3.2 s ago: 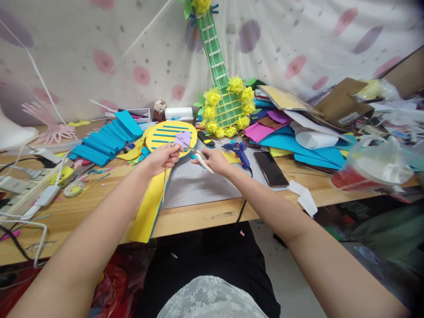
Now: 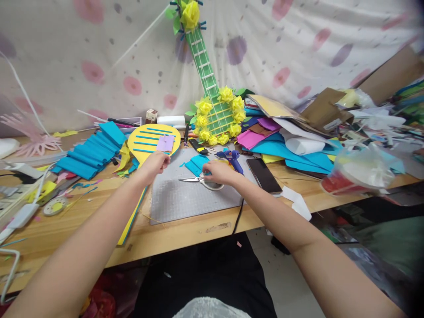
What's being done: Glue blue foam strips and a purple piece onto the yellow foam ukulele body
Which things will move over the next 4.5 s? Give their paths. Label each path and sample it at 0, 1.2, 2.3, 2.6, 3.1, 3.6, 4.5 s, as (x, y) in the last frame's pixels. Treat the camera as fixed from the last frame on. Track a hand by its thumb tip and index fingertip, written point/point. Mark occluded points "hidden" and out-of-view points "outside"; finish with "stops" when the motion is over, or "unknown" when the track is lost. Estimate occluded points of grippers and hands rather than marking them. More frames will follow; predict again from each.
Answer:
yellow foam ukulele body: (147, 161) (147, 161) (144, 166) (147, 161) (137, 149) (123, 147) (141, 156)
thin wooden stick: hidden (181, 179) (194, 171) (196, 160) (195, 163) (184, 159) (185, 159)
right hand: (204, 178)/(204, 174) (178, 177)/(178, 179) (187, 161)/(193, 171) (192, 161)/(197, 171) (197, 164)/(198, 168) (189, 161)/(185, 160) (182, 162)/(186, 165)

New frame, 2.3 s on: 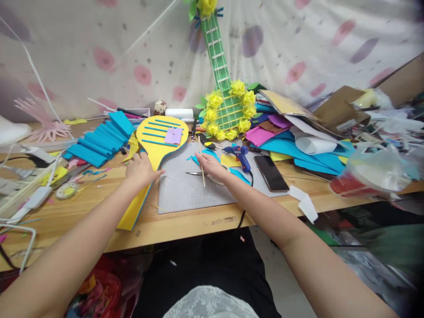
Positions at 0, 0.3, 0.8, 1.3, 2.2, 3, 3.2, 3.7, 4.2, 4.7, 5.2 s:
yellow foam ukulele body: (154, 155) (157, 151) (147, 139) (133, 137) (150, 146) (157, 147) (162, 146) (164, 152) stops
thin wooden stick: (201, 163) (204, 153) (203, 156) (190, 152) (192, 151) (194, 147) (194, 147) (199, 151) (175, 168) (181, 159) (191, 154)
left hand: (164, 172)/(149, 159) (161, 164)/(150, 157) (153, 154)/(140, 149) (144, 150)/(128, 146) (150, 164)/(140, 158) (165, 160)/(155, 155) (170, 160)/(161, 155) (173, 161)/(163, 159) (181, 149)/(179, 153) (174, 149)/(173, 153) (165, 153)/(155, 149)
right hand: (195, 153)/(200, 163) (199, 154)/(204, 164) (204, 157)/(204, 162) (196, 154)/(192, 153) (189, 154)/(193, 158) (201, 150)/(199, 150) (200, 147)/(198, 149) (206, 159)/(206, 160) (188, 162)/(189, 163) (190, 159)/(190, 160) (196, 154)/(196, 157)

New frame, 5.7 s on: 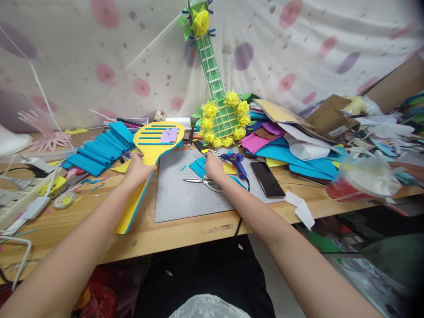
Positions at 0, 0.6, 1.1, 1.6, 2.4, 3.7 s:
yellow foam ukulele body: (152, 155) (155, 161) (159, 161) (168, 162) stops
left hand: (156, 167)/(143, 155) (159, 175)/(147, 163) (162, 175)/(151, 162) (169, 169)/(162, 164) (152, 174)/(150, 170) unknown
right hand: (209, 161)/(205, 156) (217, 144)/(214, 140) (214, 158)/(214, 153) (198, 159)/(194, 160) (214, 160)/(215, 155) (199, 155)/(198, 152)

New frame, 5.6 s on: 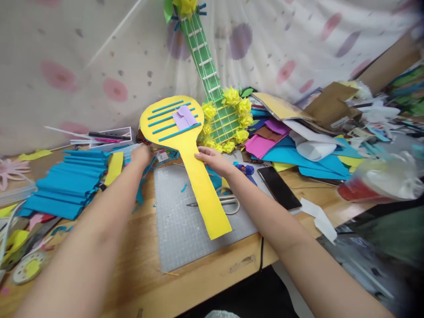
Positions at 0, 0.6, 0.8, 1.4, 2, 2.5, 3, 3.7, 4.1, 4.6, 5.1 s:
yellow foam ukulele body: (186, 146) (180, 148) (169, 161) (131, 199) (132, 203) stops
thin wooden stick: hidden (136, 151) (100, 150) (131, 148) (185, 177) (183, 183) (181, 191) (172, 199) (169, 197) (172, 194) (192, 185)
left hand: (154, 153)/(153, 152) (136, 164)/(129, 145) (86, 157)/(82, 162) (127, 166)/(122, 172) (185, 190)/(185, 191) (175, 196)/(177, 190) (184, 195)/(182, 193) (177, 192)/(175, 192) (175, 195)/(175, 194) (182, 194)/(181, 192) (178, 195)/(179, 193)
right hand: (194, 156)/(190, 155) (189, 157)/(186, 157) (178, 176)/(178, 175) (128, 220)/(133, 221) (209, 182)/(207, 183) (200, 181)/(196, 170) (190, 184)/(190, 184) (204, 168)/(201, 167) (173, 170)/(165, 164) (191, 188)/(190, 190) (213, 179)/(212, 184)

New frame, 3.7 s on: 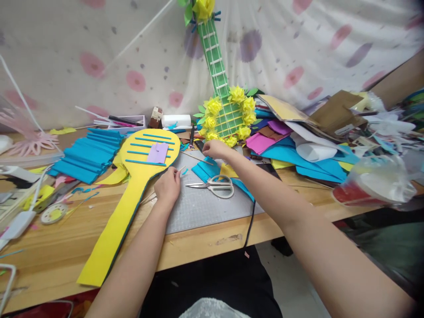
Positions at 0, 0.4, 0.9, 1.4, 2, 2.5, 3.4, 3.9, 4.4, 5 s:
yellow foam ukulele body: (140, 175) (140, 175) (140, 175) (140, 175) (140, 175) (140, 175) (139, 174) (124, 167) (109, 160) (116, 158)
thin wooden stick: (174, 180) (171, 179) (174, 176) (193, 171) (189, 170) (189, 170) (183, 164) (177, 168) (176, 164) (176, 164)
left hand: (179, 172)/(177, 173) (176, 175)/(176, 175) (182, 174)/(182, 174) (179, 175)/(180, 174) (175, 173)/(176, 172) (174, 175)/(174, 164) (153, 179)/(129, 157) unknown
right hand: (205, 155)/(202, 154) (177, 153)/(171, 148) (191, 171)/(191, 173) (212, 165)/(211, 170) (206, 167)/(206, 169) (200, 168)/(200, 165) (194, 164)/(193, 165) (185, 166)/(186, 165) (179, 139)/(177, 140) (181, 134)/(178, 133)

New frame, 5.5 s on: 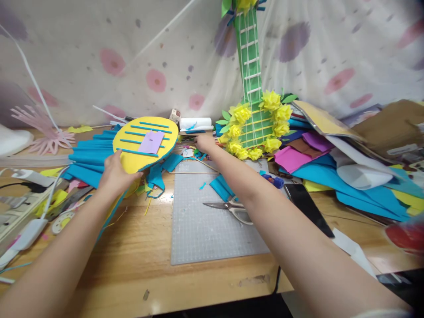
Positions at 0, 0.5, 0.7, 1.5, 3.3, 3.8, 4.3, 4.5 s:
yellow foam ukulele body: (131, 166) (130, 165) (130, 166) (167, 179) (167, 184) stops
thin wooden stick: hidden hidden (188, 139) (204, 176) (197, 183) (198, 185) (193, 184) (200, 195)
small folded blue piece: (222, 187) (222, 187) (222, 187) (222, 187) (237, 164) (219, 172) stops
left hand: (143, 173)/(120, 150) (141, 172)/(118, 149) (142, 172)/(118, 150) (174, 186)/(159, 163) (196, 191)/(196, 194) (196, 196)/(197, 200) (189, 197)/(191, 192) (196, 202)/(198, 194)
right hand: (196, 143)/(194, 143) (195, 148)/(194, 147) (194, 146)/(193, 145) (209, 185)/(211, 184) (244, 165)/(245, 163) (217, 189)/(217, 187) (218, 191)/(215, 189) (219, 192)/(217, 191)

